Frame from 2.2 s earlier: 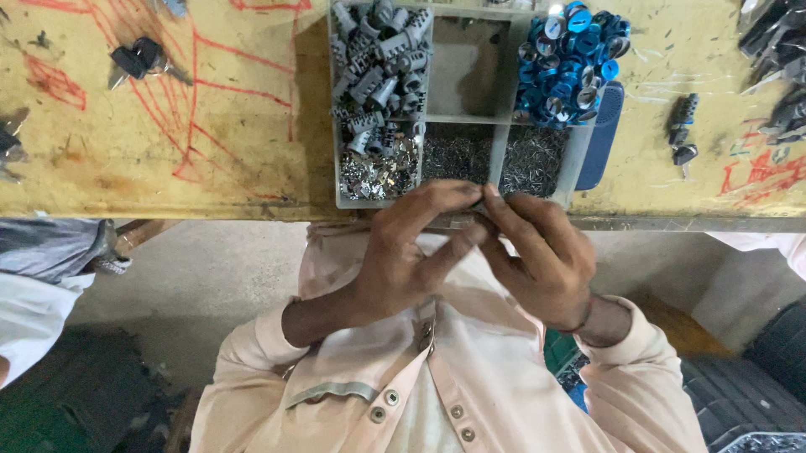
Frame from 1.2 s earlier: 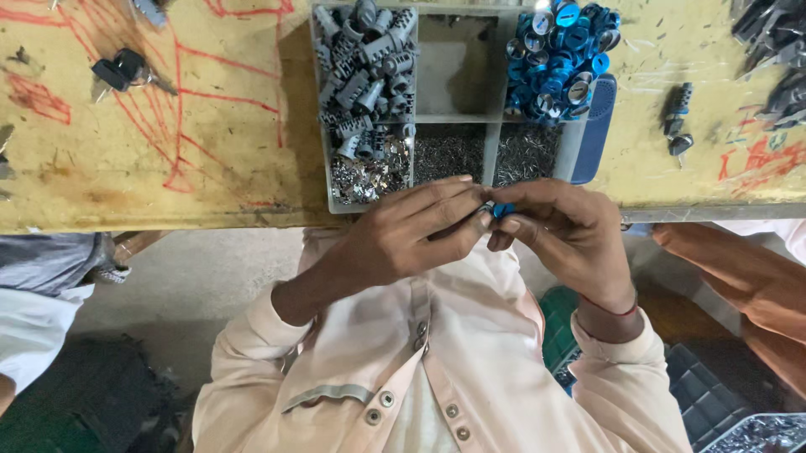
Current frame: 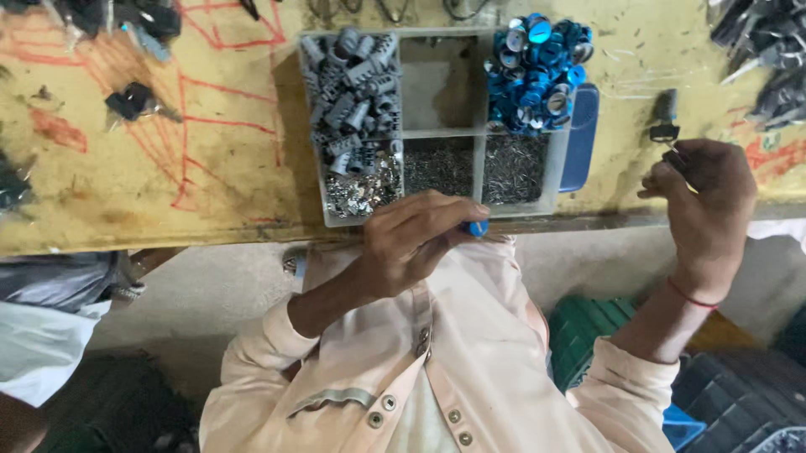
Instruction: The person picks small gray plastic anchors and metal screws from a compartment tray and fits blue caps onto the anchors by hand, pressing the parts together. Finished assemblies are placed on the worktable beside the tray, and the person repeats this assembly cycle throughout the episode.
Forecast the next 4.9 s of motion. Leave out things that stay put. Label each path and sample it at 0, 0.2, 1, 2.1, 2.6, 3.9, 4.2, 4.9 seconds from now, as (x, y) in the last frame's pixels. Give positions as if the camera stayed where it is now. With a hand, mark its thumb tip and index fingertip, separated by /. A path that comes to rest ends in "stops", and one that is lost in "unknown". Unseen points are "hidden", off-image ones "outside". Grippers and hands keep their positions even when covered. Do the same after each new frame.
black keys with attached lock cylinder: (665, 128) (697, 176) (548, 173) hidden hidden hidden hidden hidden
left hand: (470, 235)/(477, 210) (480, 231)/(482, 202) (392, 214)/(384, 204) (389, 204)/(386, 194) (400, 213)/(398, 198) (460, 214)/(469, 214) (450, 215)/(453, 209) (468, 214)/(468, 203)
right hand: (663, 168)/(682, 158) (663, 188)/(699, 182) (491, 146)/(539, 81) (459, 179)/(461, 169) (464, 181)/(467, 172) (480, 216)/(506, 186) (518, 187)/(530, 176) (493, 211)/(497, 202)

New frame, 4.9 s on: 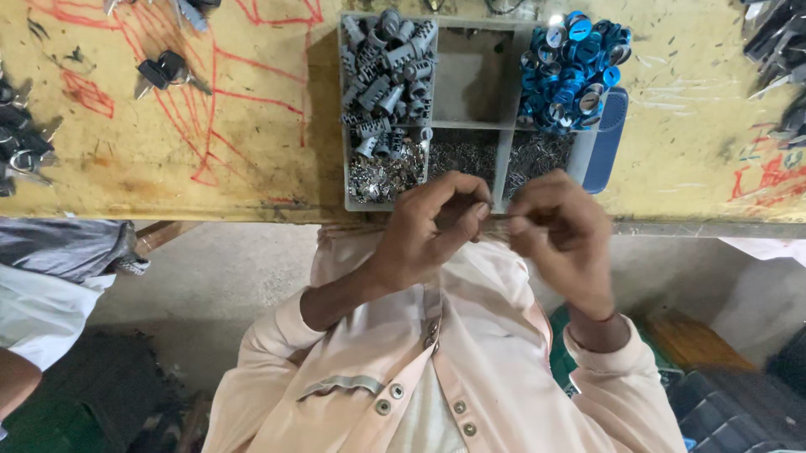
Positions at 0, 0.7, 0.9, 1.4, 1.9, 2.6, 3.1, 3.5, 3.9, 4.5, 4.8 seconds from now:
gray lock cylinder: hidden hidden hidden hidden hidden hidden (475, 147) (493, 189) (491, 219) (479, 223) (478, 222)
left hand: (483, 212)/(483, 200) (472, 219)/(477, 209) (475, 223)/(480, 218) (492, 267)/(508, 255) (485, 261)/(504, 252) (490, 235)/(502, 232) (470, 282)/(478, 276) (462, 225)/(473, 221) (472, 228)/(468, 222) (472, 236)/(462, 234) (472, 232)/(457, 233)
right hand: (509, 209)/(514, 201) (489, 222)/(496, 210) (492, 219)/(498, 204) (510, 267)/(518, 249) (509, 271)/(520, 252) (501, 297)/(560, 221) (470, 166)/(474, 142) (490, 194)/(500, 164) (487, 219)/(492, 198) (501, 232)/(483, 214) (499, 232)/(485, 212)

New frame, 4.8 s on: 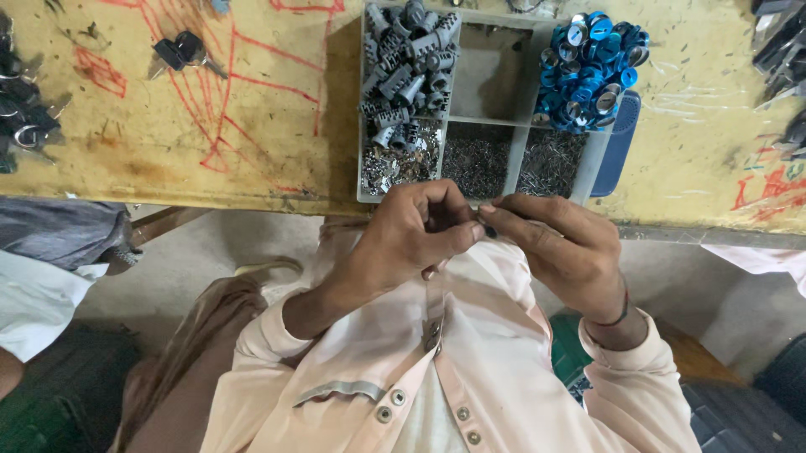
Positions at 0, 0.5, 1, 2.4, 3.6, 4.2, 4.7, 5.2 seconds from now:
gray lock cylinder: (485, 221) (500, 225) (499, 204) (468, 194) (422, 194) (555, 151) (674, 113) (678, 117)
blue cap: hidden hidden (562, 183) (468, 197) (460, 204) hidden hidden (685, 129)
pair of black-headed keys: hidden hidden hidden hidden (467, 202) (590, 166) (689, 138) (692, 142)
left hand: (479, 231)/(463, 232) (478, 232)/(480, 213) (480, 222)/(495, 209) (456, 198)/(470, 182) (409, 188)/(411, 170) (421, 219)/(428, 203) (370, 189)/(373, 173) (396, 184)/(401, 171)
right hand: (505, 232)/(493, 211) (509, 224)/(516, 187) (576, 176)/(572, 163) unknown

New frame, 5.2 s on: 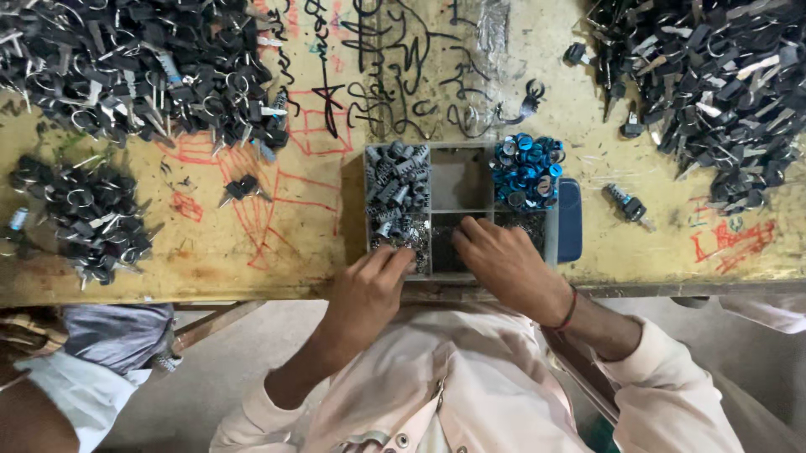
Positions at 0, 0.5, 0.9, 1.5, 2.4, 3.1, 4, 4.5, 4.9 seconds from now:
left hand: (404, 270)/(407, 259) (426, 273)/(421, 264) (436, 271)/(433, 261) (446, 271)/(446, 260) (459, 272)/(464, 257) (394, 282)/(395, 270) (404, 275)/(406, 266) (414, 281)/(416, 274) (415, 278)/(419, 273)
right hand: (464, 259)/(463, 244) (474, 260)/(465, 237) (468, 261)/(465, 244) (465, 266)/(467, 249) (475, 263)/(464, 264) (424, 273)/(414, 243) (485, 270)/(487, 253) (483, 266)/(485, 254) (482, 256)/(483, 245)

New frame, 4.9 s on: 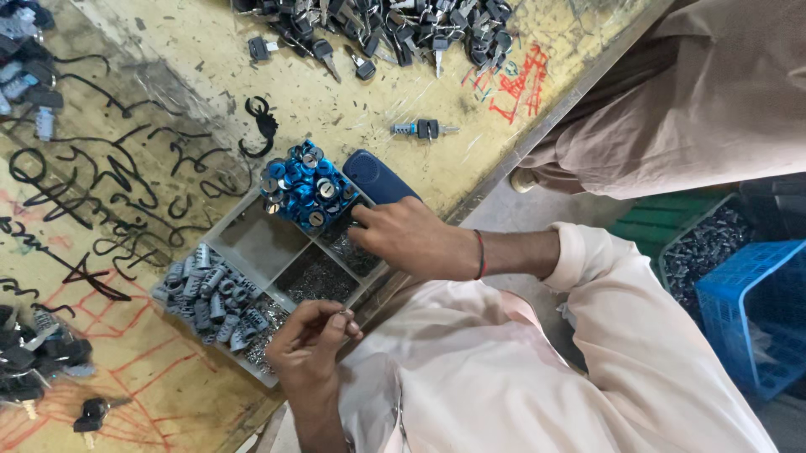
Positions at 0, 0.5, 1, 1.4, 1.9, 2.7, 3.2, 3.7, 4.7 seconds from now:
left hand: (340, 316)/(340, 309) (316, 312)/(313, 301) (325, 327)/(323, 316) (323, 323)/(315, 317) (334, 350)/(337, 343) (320, 337)/(316, 327) (316, 338)/(314, 327) (315, 336)/(311, 323) (383, 313)/(377, 303)
right hand: (377, 248)/(369, 239) (338, 320)/(340, 303) (350, 325)/(346, 315) (345, 327)/(339, 315) (351, 351)/(333, 347) (321, 348)/(306, 338) (321, 346)/(306, 339) (320, 343)/(305, 332) (279, 251)/(262, 242)

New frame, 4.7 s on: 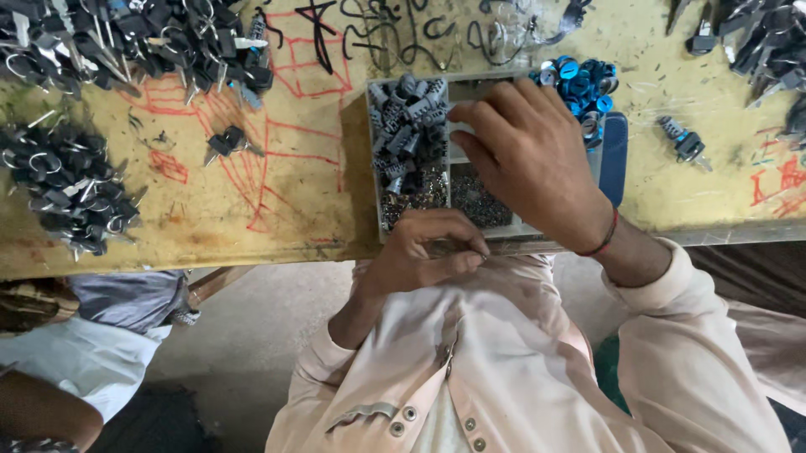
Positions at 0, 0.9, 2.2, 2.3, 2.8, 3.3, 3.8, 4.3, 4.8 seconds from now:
gray lock cylinder: (670, 127) (670, 127) (670, 127) (670, 127) (670, 127) (670, 127) (670, 127) (580, 147) (509, 163)
blue cap: (679, 136) (679, 136) (679, 136) (679, 136) (679, 136) (679, 136) (679, 136) (590, 159) (519, 178)
pair of black-headed keys: (690, 147) (690, 147) (690, 147) (690, 147) (690, 147) (690, 147) (690, 147) (720, 133) (531, 195)
gray lock cylinder: hidden (461, 114) (501, 230) (494, 242) (494, 242) (505, 233) (499, 233) (494, 233) hidden
blue cap: hidden hidden hidden hidden (585, 137) (515, 235) (510, 234) (505, 233) (515, 219)
left hand: (478, 261)/(479, 248) (475, 261)/(477, 252) (491, 248)/(487, 223) (490, 252)/(490, 232) (491, 250)/(494, 235) (495, 253)/(484, 251) (496, 265)/(506, 238) (495, 241)/(504, 216) (511, 228)/(512, 202)
right hand: (455, 140)/(456, 119) (471, 123)/(491, 116) (502, 244)/(487, 209) (502, 241)/(500, 207) (591, 146)/(600, 140) (525, 241)/(530, 232) (503, 252)/(512, 219) (725, 163)/(744, 144) (541, 222)/(569, 192)

